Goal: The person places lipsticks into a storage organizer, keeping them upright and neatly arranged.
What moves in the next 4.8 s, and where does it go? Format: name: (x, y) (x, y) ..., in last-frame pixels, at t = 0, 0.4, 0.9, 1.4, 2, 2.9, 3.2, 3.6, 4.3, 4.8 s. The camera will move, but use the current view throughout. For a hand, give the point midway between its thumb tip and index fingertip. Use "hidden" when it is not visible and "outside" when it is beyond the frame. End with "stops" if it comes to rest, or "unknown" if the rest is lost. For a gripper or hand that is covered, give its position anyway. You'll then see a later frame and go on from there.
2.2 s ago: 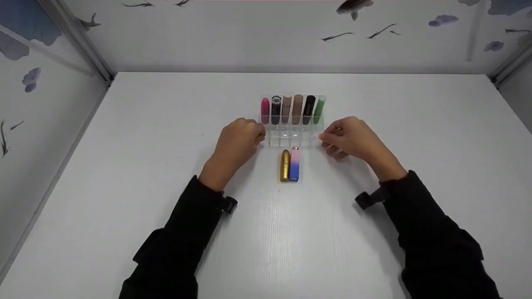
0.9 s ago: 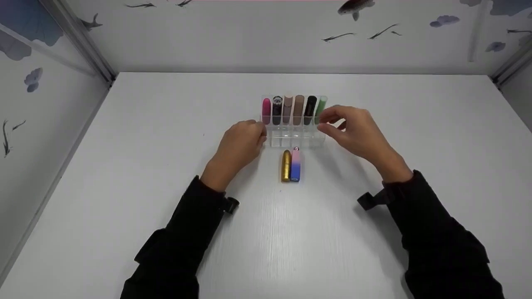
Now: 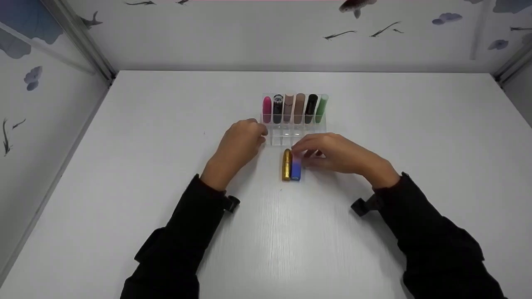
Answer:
pink and blue gradient lipstick: (296, 164) (301, 169) (302, 170) (305, 172) (306, 172) (307, 158) (306, 144) (306, 131) (300, 132) (298, 127)
left hand: (269, 138) (269, 138) (269, 138) (269, 138) (269, 138) (270, 137) (272, 134) (288, 136) (295, 137) (292, 131)
right hand: (302, 161) (306, 165) (308, 166) (310, 167) (311, 168) (316, 156) (317, 144) (318, 133) (313, 137) (312, 132)

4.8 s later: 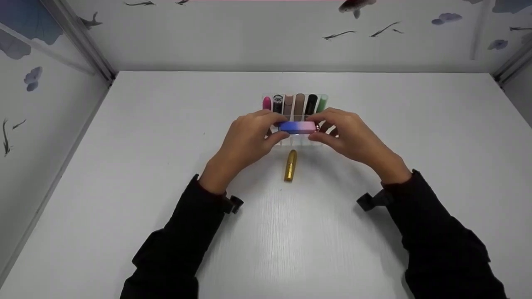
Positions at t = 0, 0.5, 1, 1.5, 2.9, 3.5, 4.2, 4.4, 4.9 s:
pink and blue gradient lipstick: (298, 127) (297, 129) (296, 129) (297, 130) (300, 136) (302, 139) stops
left hand: (292, 131) (291, 133) (290, 135) (290, 138) (293, 154) (295, 161) (299, 163) (301, 165) (302, 167)

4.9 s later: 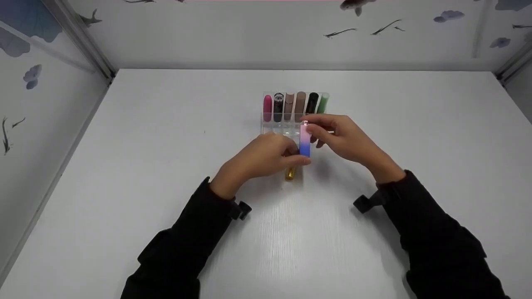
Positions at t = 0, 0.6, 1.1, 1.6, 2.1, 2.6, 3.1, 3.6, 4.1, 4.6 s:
pink and blue gradient lipstick: (305, 140) (306, 139) (314, 131) (320, 117) (324, 109) (325, 111) (323, 116) (322, 119) stops
left hand: (303, 166) (304, 166) (301, 153) (275, 138) (270, 136) stops
right hand: (307, 127) (308, 127) (317, 115) (327, 103) (333, 100) (332, 103) (328, 109) (327, 112) stops

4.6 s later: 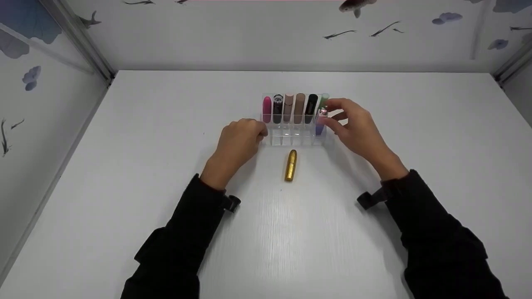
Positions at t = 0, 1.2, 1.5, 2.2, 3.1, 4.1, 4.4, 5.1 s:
left hand: (269, 137) (269, 137) (269, 137) (268, 137) (276, 135) (294, 153) (296, 157) (290, 158)
right hand: (326, 115) (327, 128) (325, 131) (325, 131) unknown

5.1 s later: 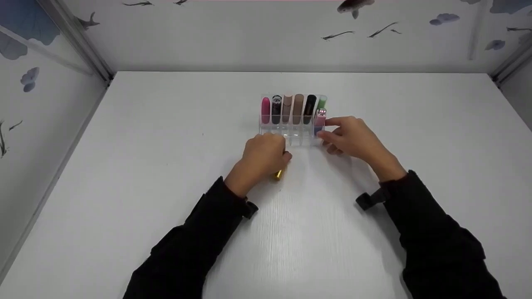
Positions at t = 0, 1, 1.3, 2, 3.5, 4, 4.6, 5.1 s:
gold bullet-shaped lipstick: (283, 166) (281, 164) (290, 155) (295, 130) (299, 117) (297, 120) (295, 125) (293, 128)
left hand: (289, 159) (287, 158) (297, 146) (293, 121) (292, 114) (292, 114) (295, 115) (298, 117)
right hand: (322, 132) (323, 132) (323, 132) (329, 120) (309, 133) (307, 138) (301, 148) (297, 154)

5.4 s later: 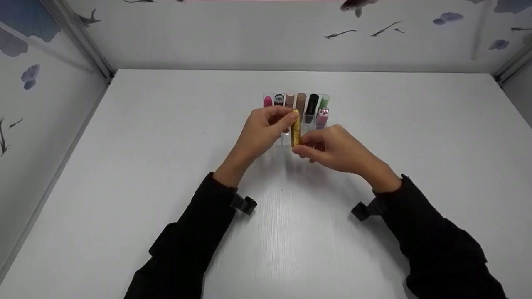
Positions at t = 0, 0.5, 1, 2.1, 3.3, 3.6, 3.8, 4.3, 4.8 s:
gold bullet-shaped lipstick: (296, 129) (295, 129) (293, 126) (270, 109) (268, 116) (268, 119) stops
left hand: (301, 117) (301, 117) (299, 114) (277, 102) (274, 110) (273, 112) stops
right hand: (299, 154) (299, 155) (301, 147) (330, 125) (327, 129) stops

